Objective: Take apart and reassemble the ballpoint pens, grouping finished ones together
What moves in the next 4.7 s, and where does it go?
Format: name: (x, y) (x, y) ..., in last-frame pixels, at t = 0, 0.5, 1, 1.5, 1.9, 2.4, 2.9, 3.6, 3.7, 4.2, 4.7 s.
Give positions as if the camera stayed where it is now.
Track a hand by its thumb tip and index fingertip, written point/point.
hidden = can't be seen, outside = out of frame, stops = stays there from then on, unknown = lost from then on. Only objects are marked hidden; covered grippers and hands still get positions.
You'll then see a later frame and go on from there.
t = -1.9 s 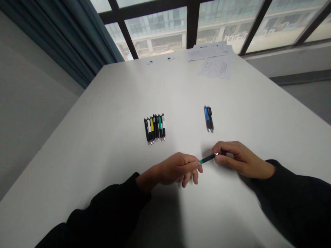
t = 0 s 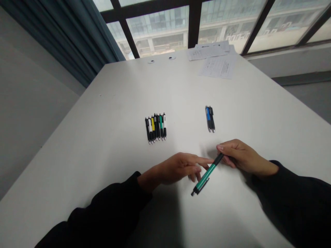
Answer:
green and black pen: (208, 173) (202, 166) (206, 166) (207, 170) (206, 171) (195, 141) (200, 124) (206, 116) stops
white and black pen: (165, 127) (165, 127) (165, 127) (165, 127) (165, 127) (165, 127) (165, 127) (164, 124) (164, 125) (166, 127) (181, 127)
left hand: (203, 170)/(213, 161) (204, 176)/(208, 164) (214, 172)/(208, 177) (214, 168)/(207, 178) (213, 169)/(207, 176) (201, 138)/(201, 146) (203, 131)/(201, 138) (168, 134)/(164, 132) (167, 134)/(164, 134) (169, 136)/(166, 138) (172, 133)/(172, 133)
right hand: (216, 147)/(228, 165) (211, 143)/(223, 166) (212, 140)/(200, 179) (204, 143)/(201, 173) (204, 144)/(201, 171) (195, 162)/(202, 171) (201, 139)/(206, 144) (204, 130)/(208, 137) (204, 131)/(209, 138) (193, 139)/(201, 148) (201, 130)/(205, 119)

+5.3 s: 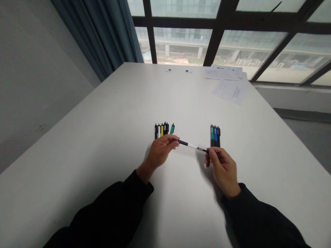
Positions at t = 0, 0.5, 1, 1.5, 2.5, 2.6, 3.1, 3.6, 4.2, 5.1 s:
white and black pen: (191, 145) (194, 143) (194, 143) (193, 144) (193, 147) (194, 148) (195, 160) (180, 164) (179, 162) (178, 160)
left hand: (179, 142)/(179, 139) (178, 140)/(179, 139) (175, 139)/(178, 139) (175, 139)/(175, 143) (175, 138)/(172, 152) (177, 139)/(173, 153) (198, 171)/(196, 171) (196, 167)/(188, 175) (194, 163)/(190, 174) (194, 159)/(192, 172)
right hand: (210, 150)/(207, 150) (212, 149)/(212, 147) (212, 149)/(211, 148) (211, 149)/(211, 149) (213, 148)/(211, 157) (214, 147)/(212, 158) (213, 152)/(205, 160) (197, 161)/(201, 175) (196, 164)/(198, 172) (199, 161)/(198, 168)

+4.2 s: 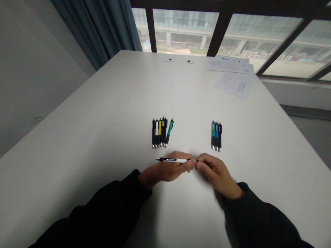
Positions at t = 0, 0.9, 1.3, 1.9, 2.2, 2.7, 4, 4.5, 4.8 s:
white and black pen: (178, 161) (177, 158) (177, 152) (178, 148) (179, 149) (176, 146) (178, 146) (178, 147) (174, 144)
left hand: (195, 161)/(190, 173) (194, 157)/(192, 170) (192, 150)/(193, 165) (194, 149)/(191, 153) (193, 150)/(191, 152) (191, 146)/(186, 150) (192, 148)/(189, 151) (193, 150)/(190, 151) (190, 145)/(187, 149)
right hand: (196, 162)/(198, 170) (199, 159)/(198, 166) (198, 159)/(196, 157) (197, 158)/(197, 157) (196, 159)/(196, 157) (198, 159)/(199, 158) (197, 161)/(198, 158) (197, 160)/(198, 159) (202, 160)/(204, 163)

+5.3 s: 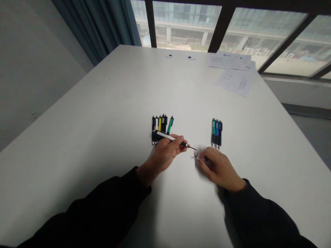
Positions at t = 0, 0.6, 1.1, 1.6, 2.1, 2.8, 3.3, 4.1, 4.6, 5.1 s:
white and black pen: (170, 138) (170, 138) (170, 138) (175, 141) (162, 131) (163, 132) (163, 132) (183, 153) (196, 158) (197, 159)
thin ink refill: (192, 147) (193, 148) (193, 148) (196, 152) (193, 154) (192, 157) (193, 156) hidden hidden hidden
left hand: (185, 137)/(182, 140) (185, 137)/(182, 141) (186, 137)/(183, 141) (190, 141)/(187, 145) (173, 126)/(173, 132) (175, 128)/(176, 134) (176, 129)/(175, 135) (200, 161)/(198, 157) (181, 156)/(183, 152) (180, 156)/(183, 154)
right hand: (201, 161)/(201, 162) (201, 159)/(200, 160) (200, 159)/(199, 159) (200, 158)/(201, 154) (206, 158)/(209, 162) (205, 163)/(205, 164) (206, 162)/(206, 164) (202, 164)/(201, 160) (210, 166)/(209, 164) (212, 166)/(216, 170)

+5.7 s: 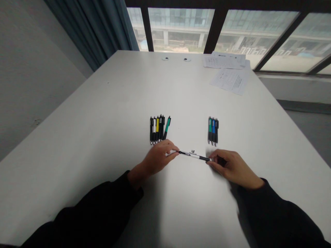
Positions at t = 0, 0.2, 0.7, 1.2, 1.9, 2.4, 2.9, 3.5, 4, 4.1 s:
white and black pen: (194, 156) (194, 156) (194, 156) (194, 155) (194, 155) (194, 155) (193, 159) (187, 182) stops
thin ink refill: hidden hidden hidden hidden hidden hidden (192, 153) (191, 152) (197, 150) (200, 149)
left hand: (177, 153)/(179, 152) (178, 153)/(179, 152) (177, 153)/(179, 152) (177, 152)/(178, 152) (176, 152)/(178, 152) (176, 152)/(178, 151) (179, 146)/(179, 148) (196, 184)/(194, 176) stops
right hand: (209, 162)/(210, 162) (209, 162)/(210, 162) (209, 162)/(209, 162) (210, 161)/(209, 162) (209, 162)/(209, 162) (209, 162)/(208, 160) (211, 162)/(210, 161) (203, 160)/(202, 153) (206, 157)/(207, 159) (208, 155)/(209, 158)

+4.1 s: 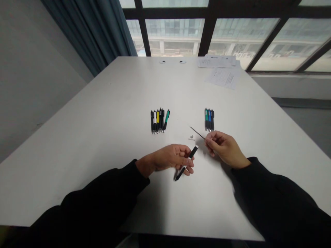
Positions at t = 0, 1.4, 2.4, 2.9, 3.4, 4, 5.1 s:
thin ink refill: (198, 134) (214, 141) (214, 140) (211, 143) (210, 144) (212, 143) (204, 149)
left hand: (195, 164)/(192, 160) (194, 163)/(194, 160) (195, 165)/(195, 163) stops
right hand: (205, 139)/(207, 142) (218, 138)/(219, 137) (221, 134)/(223, 134) (217, 136)/(220, 134) (215, 137)/(219, 135) (216, 136)/(219, 135) (204, 149)/(204, 144)

